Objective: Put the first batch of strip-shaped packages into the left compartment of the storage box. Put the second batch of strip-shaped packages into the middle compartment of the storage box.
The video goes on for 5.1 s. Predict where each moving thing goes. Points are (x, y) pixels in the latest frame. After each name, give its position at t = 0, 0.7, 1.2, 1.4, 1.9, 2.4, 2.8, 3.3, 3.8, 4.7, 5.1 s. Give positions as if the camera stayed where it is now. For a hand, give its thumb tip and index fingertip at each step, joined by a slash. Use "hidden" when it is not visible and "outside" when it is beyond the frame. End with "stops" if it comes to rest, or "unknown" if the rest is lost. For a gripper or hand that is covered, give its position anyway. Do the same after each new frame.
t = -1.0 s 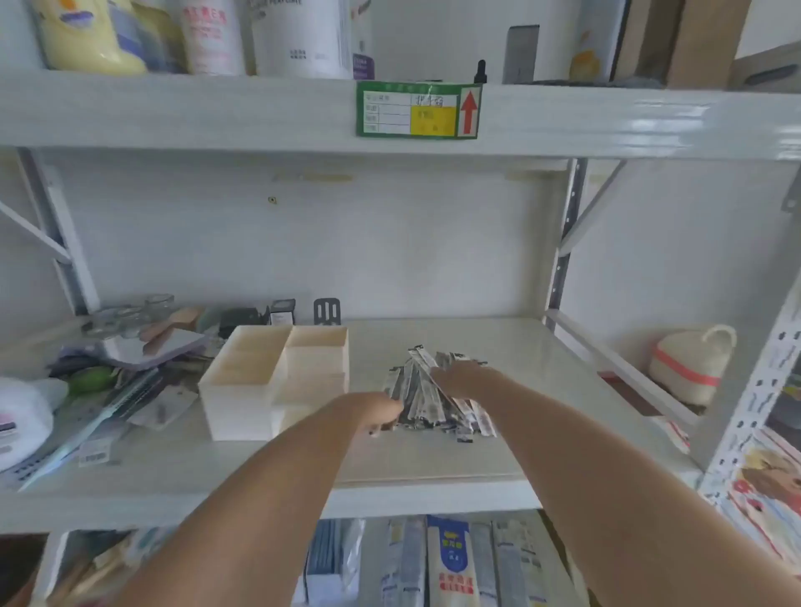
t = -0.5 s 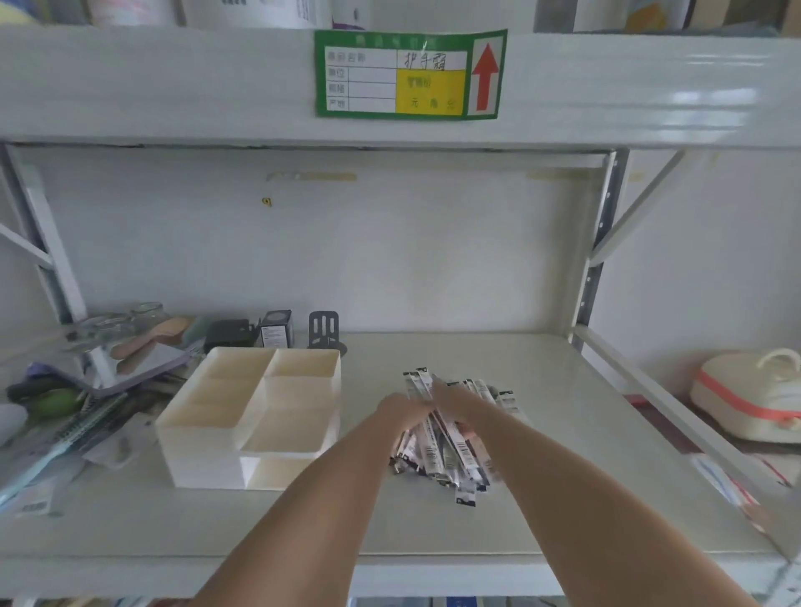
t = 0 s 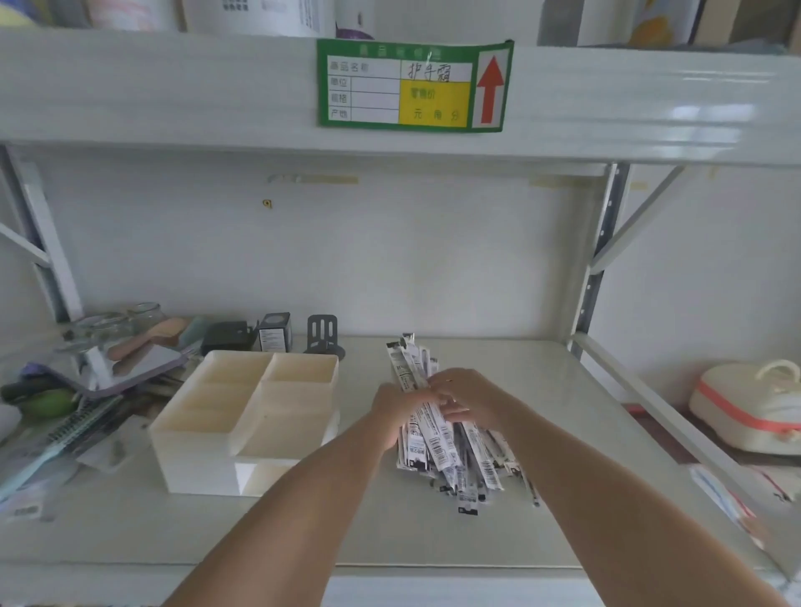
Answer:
bundle of black-and-white strip packages: (421, 403) (261, 270) (228, 314) (227, 313) (236, 338) (228, 342) stops
bundle of black-and-white strip packages: (466, 461) (466, 461) (466, 461) (466, 461) (466, 461) (466, 461) (458, 442) (483, 440) (451, 374) (299, 285) (293, 284)
left hand: (445, 396)/(418, 396) (285, 275)/(272, 256) (248, 320)/(248, 305) (253, 319)/(247, 308) (248, 374)/(265, 345) (242, 233)/(247, 214) (441, 417)/(413, 414) (494, 434)/(464, 432) (459, 371)/(454, 370) (332, 293)/(331, 280) (333, 288)/(323, 274)
right hand: (431, 388)/(428, 387) (264, 264)/(269, 276) (252, 344)/(242, 342) (251, 344)/(248, 343) (250, 363)/(269, 365) (384, 317)/(394, 345) (480, 402)/(478, 410) (486, 428)/(484, 424) (464, 362)/(459, 386) (303, 331)/(315, 308) (313, 329)/(313, 299)

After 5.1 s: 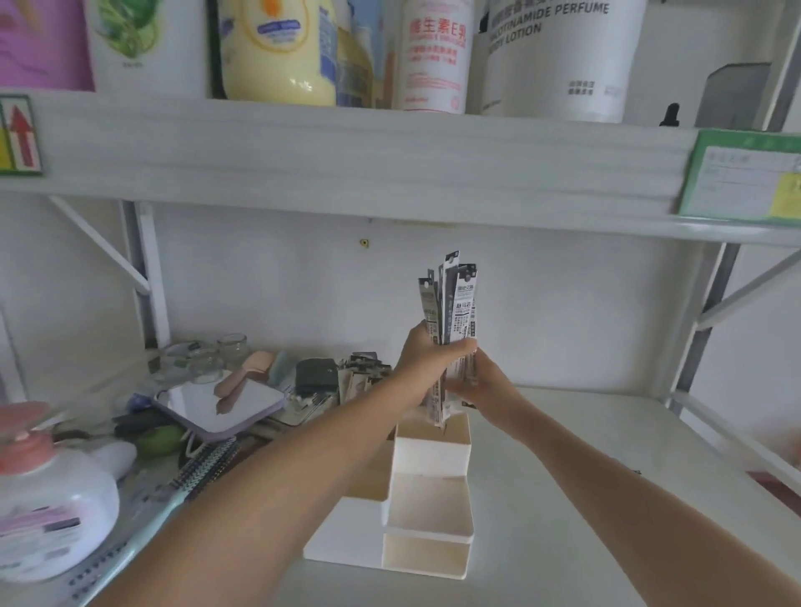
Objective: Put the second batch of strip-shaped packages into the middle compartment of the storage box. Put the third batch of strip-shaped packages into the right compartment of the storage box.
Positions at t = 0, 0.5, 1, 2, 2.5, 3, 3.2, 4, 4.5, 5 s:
bundle of black-and-white strip packages: (447, 338) (432, 360) (445, 362) (487, 399) stops
bundle of black-and-white strip packages: (632, 487) (632, 487) (632, 487) (632, 487) (632, 487) (691, 548) (670, 535) (366, 352) (364, 367) (364, 412)
left hand: (477, 342)/(469, 327) (465, 360)/(449, 348) (471, 349)/(454, 366) (594, 299)/(588, 285) unknown
right hand: (446, 382)/(443, 349) (436, 407)/(429, 382) (440, 397)/(443, 415) (460, 447)/(463, 409) (706, 490)/(707, 503) (680, 500)/(669, 506) (671, 506)/(654, 509) (398, 339)/(400, 350) (364, 416)/(366, 416) (376, 449)/(398, 433)

